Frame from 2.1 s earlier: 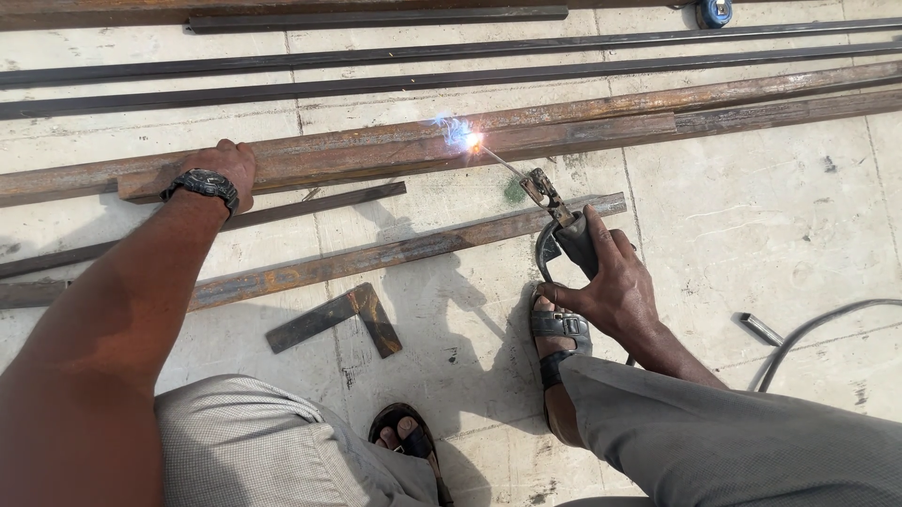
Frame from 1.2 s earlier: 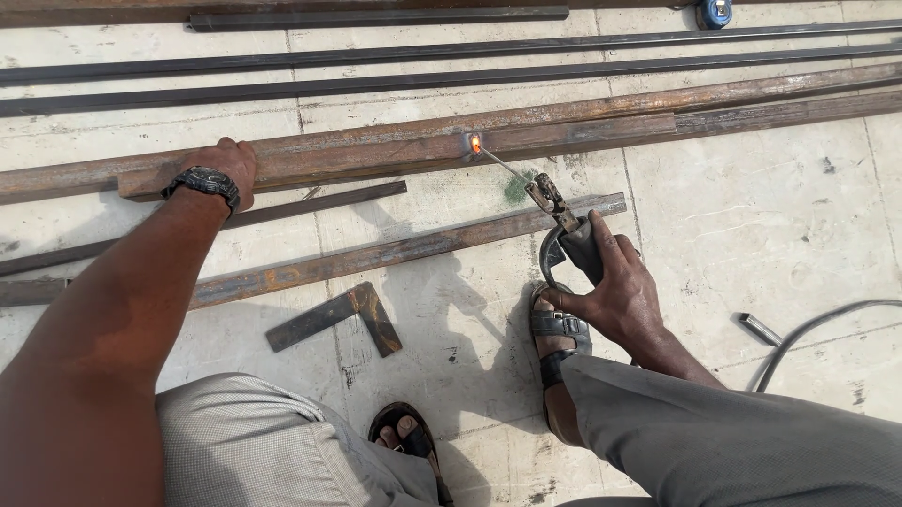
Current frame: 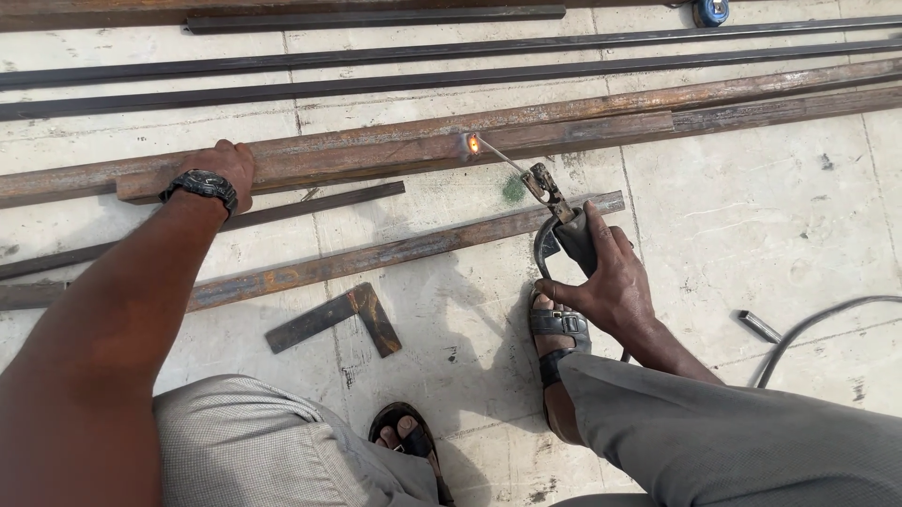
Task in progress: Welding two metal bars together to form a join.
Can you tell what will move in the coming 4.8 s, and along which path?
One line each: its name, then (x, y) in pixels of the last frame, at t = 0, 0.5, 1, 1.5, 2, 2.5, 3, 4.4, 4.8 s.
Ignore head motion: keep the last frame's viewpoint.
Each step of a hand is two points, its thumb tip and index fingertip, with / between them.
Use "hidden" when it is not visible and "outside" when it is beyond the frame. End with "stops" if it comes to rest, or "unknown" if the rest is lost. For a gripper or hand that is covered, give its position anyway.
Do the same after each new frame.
welding electrode holder: (572, 234) (570, 236) (570, 238) (574, 240) (571, 240) (572, 237) (570, 232) (623, 246) (664, 252)
right hand: (538, 289)/(593, 203) (537, 293)/(589, 207) (539, 293)/(589, 209) (538, 294)/(594, 206) (541, 295)/(591, 210) (539, 293)/(591, 207) (534, 290)/(588, 201) (596, 246)/(613, 232) (651, 246)/(679, 247)

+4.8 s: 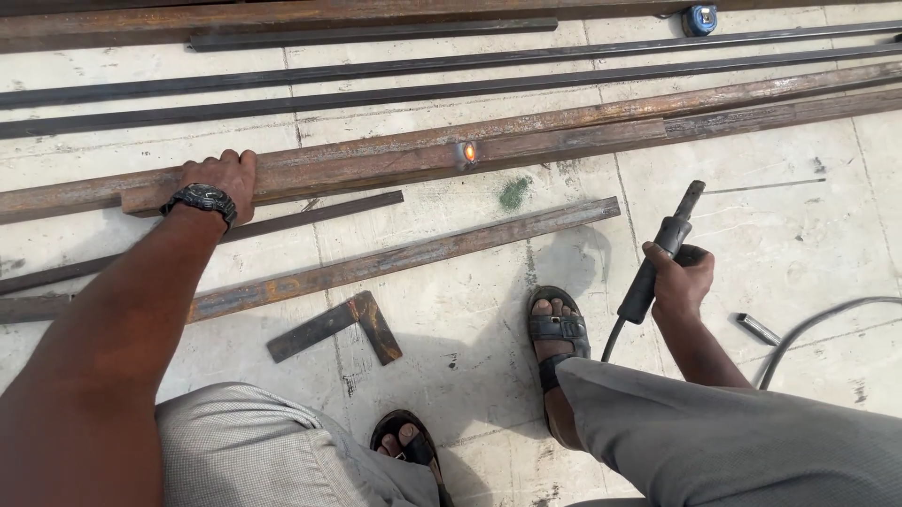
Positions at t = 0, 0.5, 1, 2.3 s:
welding electrode holder: (662, 253) (714, 326) hidden hidden
rusty square tube with welded seam: (396, 165) (396, 165) (398, 174) (329, 235)
left hand: (242, 205)/(241, 170) (266, 200)/(274, 158) (264, 202)/(262, 171) (279, 247)/(265, 186)
right hand: (649, 248)/(677, 248) (696, 321)/(736, 336) (610, 255)/(659, 237) (358, 197)/(325, 215)

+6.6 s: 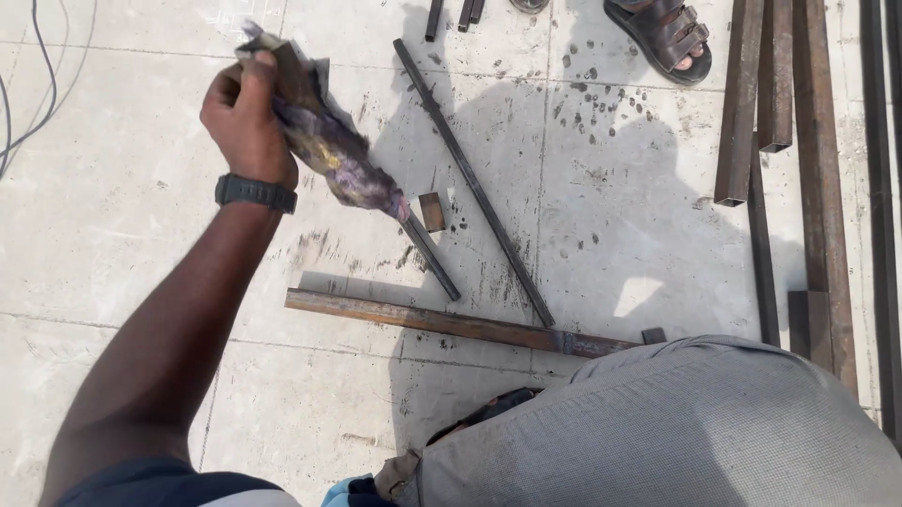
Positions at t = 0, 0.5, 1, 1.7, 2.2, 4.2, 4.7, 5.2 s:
rusty square tube with welded seam: (507, 335) (507, 335) (507, 335) (507, 335) (507, 335) (536, 334) (526, 346) (512, 314)
thin dark metal bar: (762, 253) (762, 253) (762, 253) (762, 253) (807, 274) hidden hidden hidden
thin dark square tube: (381, 197) (381, 197) (433, 113) (475, 128) stops
thin dark square tube: (474, 183) (474, 183) (536, 146) (676, 78) stops
small rusty tube offcut: (433, 211) (433, 211) (521, 146) (613, 84) stops
left hand: (260, 61)/(269, 73) (433, 70)/(385, 63) (496, 111)/(480, 140) (765, 305)/(806, 296) (829, 309)/(835, 314) (446, 337)/(436, 304) (441, 336)/(426, 324) (429, 317)/(423, 299)

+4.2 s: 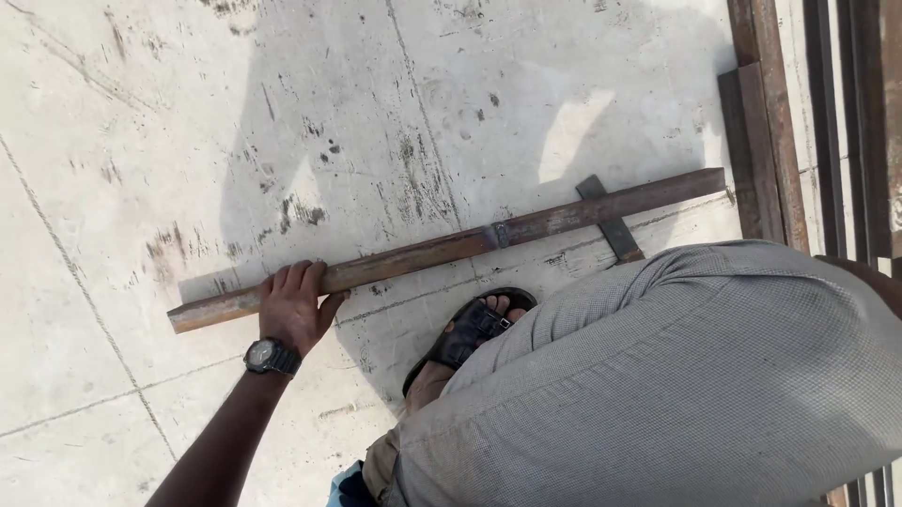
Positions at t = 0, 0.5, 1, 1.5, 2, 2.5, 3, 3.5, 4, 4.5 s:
rusty square tube with welded seam: (451, 248) (440, 256) (417, 224) (453, 209) (448, 207) (485, 222) (460, 231) (462, 224) (450, 220) (445, 201)
left hand: (345, 298)/(321, 266) (342, 293)/(326, 278) (325, 272)/(315, 250) (375, 259)/(358, 237) (366, 247)/(353, 217) (383, 264)/(368, 235) (363, 278)/(347, 250) (369, 270)/(356, 233) (363, 255)/(351, 225) (371, 231)/(361, 203)
right hand: (856, 312)/(860, 272) (831, 403)/(854, 361) (839, 384)/(860, 337) (849, 388)/(871, 339) (818, 398)/(838, 352) (889, 425)/(899, 371) (845, 412)/(853, 359) (826, 409)/(852, 361) (831, 431)/(854, 385) (820, 440)/(841, 398)

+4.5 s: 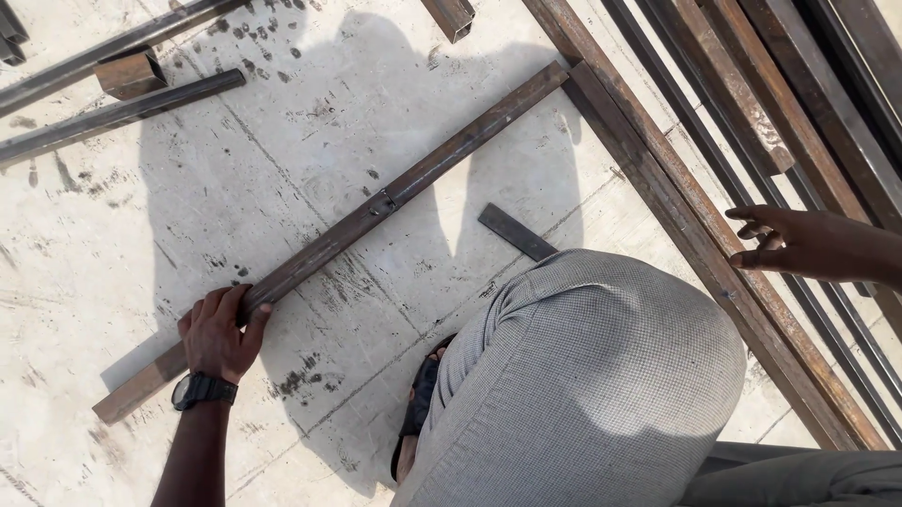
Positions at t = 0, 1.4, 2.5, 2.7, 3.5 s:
rusty square tube with welded seam: (342, 234) (337, 261) (356, 263) (360, 260) (347, 219)
steel try square: (530, 242) (530, 242) (530, 242) (526, 256) (581, 132)
left hand: (267, 306)/(246, 285) (276, 333)/(243, 317) (287, 338)/(257, 319) (288, 337)/(259, 319) (285, 290)/(253, 269)
right hand: (736, 260)/(739, 214) (726, 272)/(727, 230) (629, 259)/(621, 214) (528, 281)/(536, 240) (614, 116)/(611, 115)

